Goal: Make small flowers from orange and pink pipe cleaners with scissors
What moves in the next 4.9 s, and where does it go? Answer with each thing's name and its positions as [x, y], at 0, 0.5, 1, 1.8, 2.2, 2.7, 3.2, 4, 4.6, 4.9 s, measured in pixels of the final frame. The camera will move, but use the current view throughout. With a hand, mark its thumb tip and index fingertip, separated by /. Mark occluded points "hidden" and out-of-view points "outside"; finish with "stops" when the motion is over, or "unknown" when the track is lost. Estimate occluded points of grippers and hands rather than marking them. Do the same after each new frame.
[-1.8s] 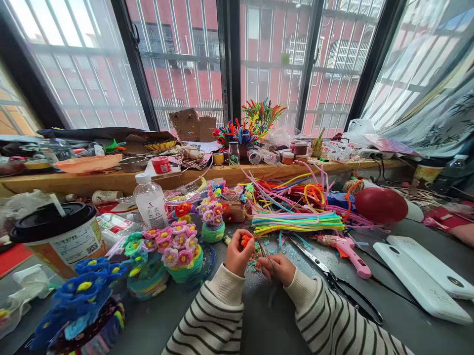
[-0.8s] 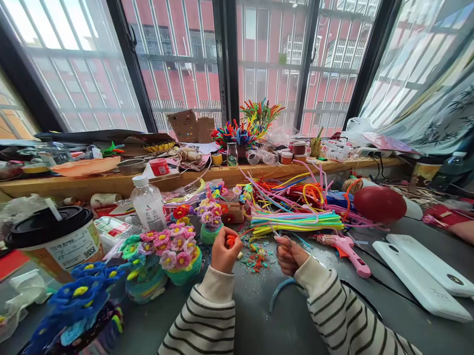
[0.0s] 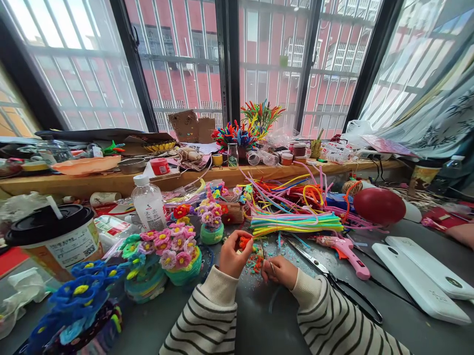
orange pipe cleaner flower: [243, 243] [248, 247] [251, 247] [250, 238] [251, 236] [256, 238] stops
small metal snip scissors: [264, 254] [266, 254] [267, 252] [271, 247] [266, 251] stops
left hand: [254, 241]/[251, 240] [255, 245]/[256, 248] [258, 245]/[259, 247] [251, 237]/[249, 228] [254, 239]/[252, 232] [259, 244]/[256, 237] [256, 240]/[254, 235] [258, 242]/[254, 241] [260, 243]/[256, 242] [261, 243]/[254, 237]
right hand: [262, 261]/[266, 284] [260, 256]/[273, 275] [265, 252]/[271, 273] [268, 247]/[274, 265] [264, 259]/[267, 278] [257, 266]/[267, 275] [261, 261]/[271, 274] stops

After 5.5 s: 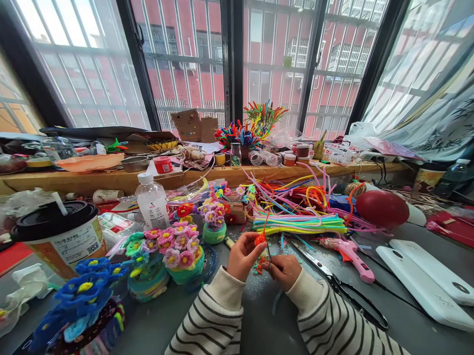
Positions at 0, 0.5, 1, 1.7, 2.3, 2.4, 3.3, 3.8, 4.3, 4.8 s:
left hand: [266, 245]/[261, 237] [263, 243]/[263, 236] [264, 245]/[260, 235] [264, 245]/[260, 236] [256, 238]/[255, 234] [256, 238]/[256, 234] [261, 241]/[260, 236] [264, 244]/[261, 237] [260, 240]/[261, 240] [261, 241]/[257, 236]

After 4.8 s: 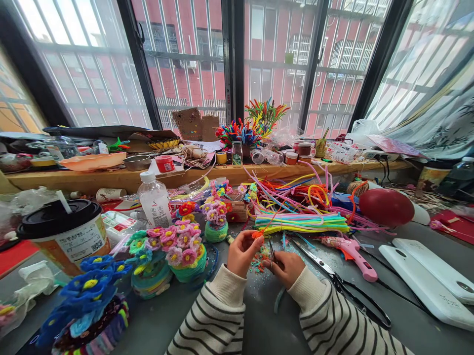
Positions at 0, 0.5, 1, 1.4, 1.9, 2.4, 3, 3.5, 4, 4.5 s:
right hand: [264, 260]/[274, 269] [267, 257]/[280, 262] [269, 255]/[280, 259] [270, 253]/[280, 260] [268, 256]/[280, 260] [270, 253]/[280, 258] [270, 254]/[280, 259] stops

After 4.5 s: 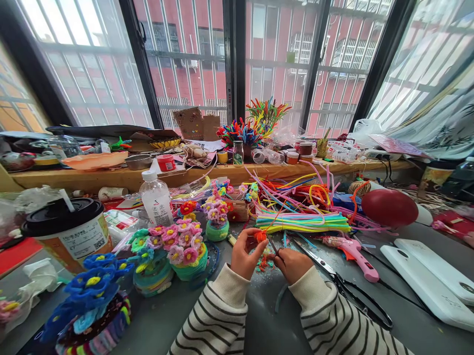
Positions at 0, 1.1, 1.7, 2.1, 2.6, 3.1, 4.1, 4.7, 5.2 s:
right hand: [272, 253]/[280, 261] [269, 259]/[275, 268] [269, 258]/[275, 268] [268, 259]/[274, 269] [268, 260]/[274, 271] [268, 260]/[274, 271] [263, 266]/[273, 276] [264, 264]/[275, 279] [266, 259]/[275, 275]

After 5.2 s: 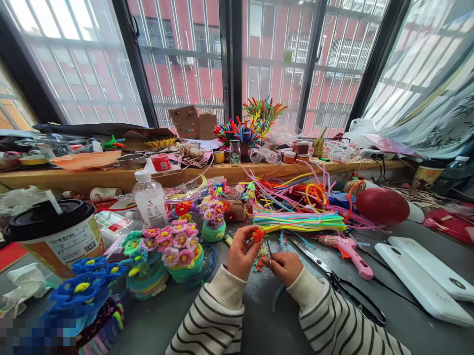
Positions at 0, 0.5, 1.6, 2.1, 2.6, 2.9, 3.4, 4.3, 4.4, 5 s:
left hand: [261, 242]/[258, 229] [253, 234]/[259, 243] [261, 240]/[256, 229] [258, 238]/[258, 237] [264, 241]/[260, 240] [263, 241]/[260, 239] [261, 239]/[258, 237] [260, 239]/[253, 232] [260, 239]/[251, 232] [261, 244]/[260, 236]

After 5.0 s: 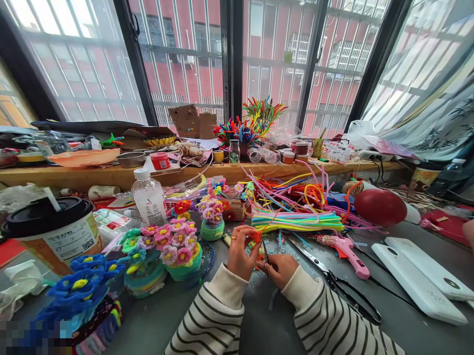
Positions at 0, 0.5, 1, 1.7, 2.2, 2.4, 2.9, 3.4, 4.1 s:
right hand: [258, 263]/[269, 274] [260, 260]/[269, 269] [265, 259]/[270, 266] [263, 257]/[269, 267] [261, 261]/[268, 275] [266, 259]/[269, 281] [264, 257]/[267, 283] [263, 260]/[267, 283] [261, 262]/[267, 282]

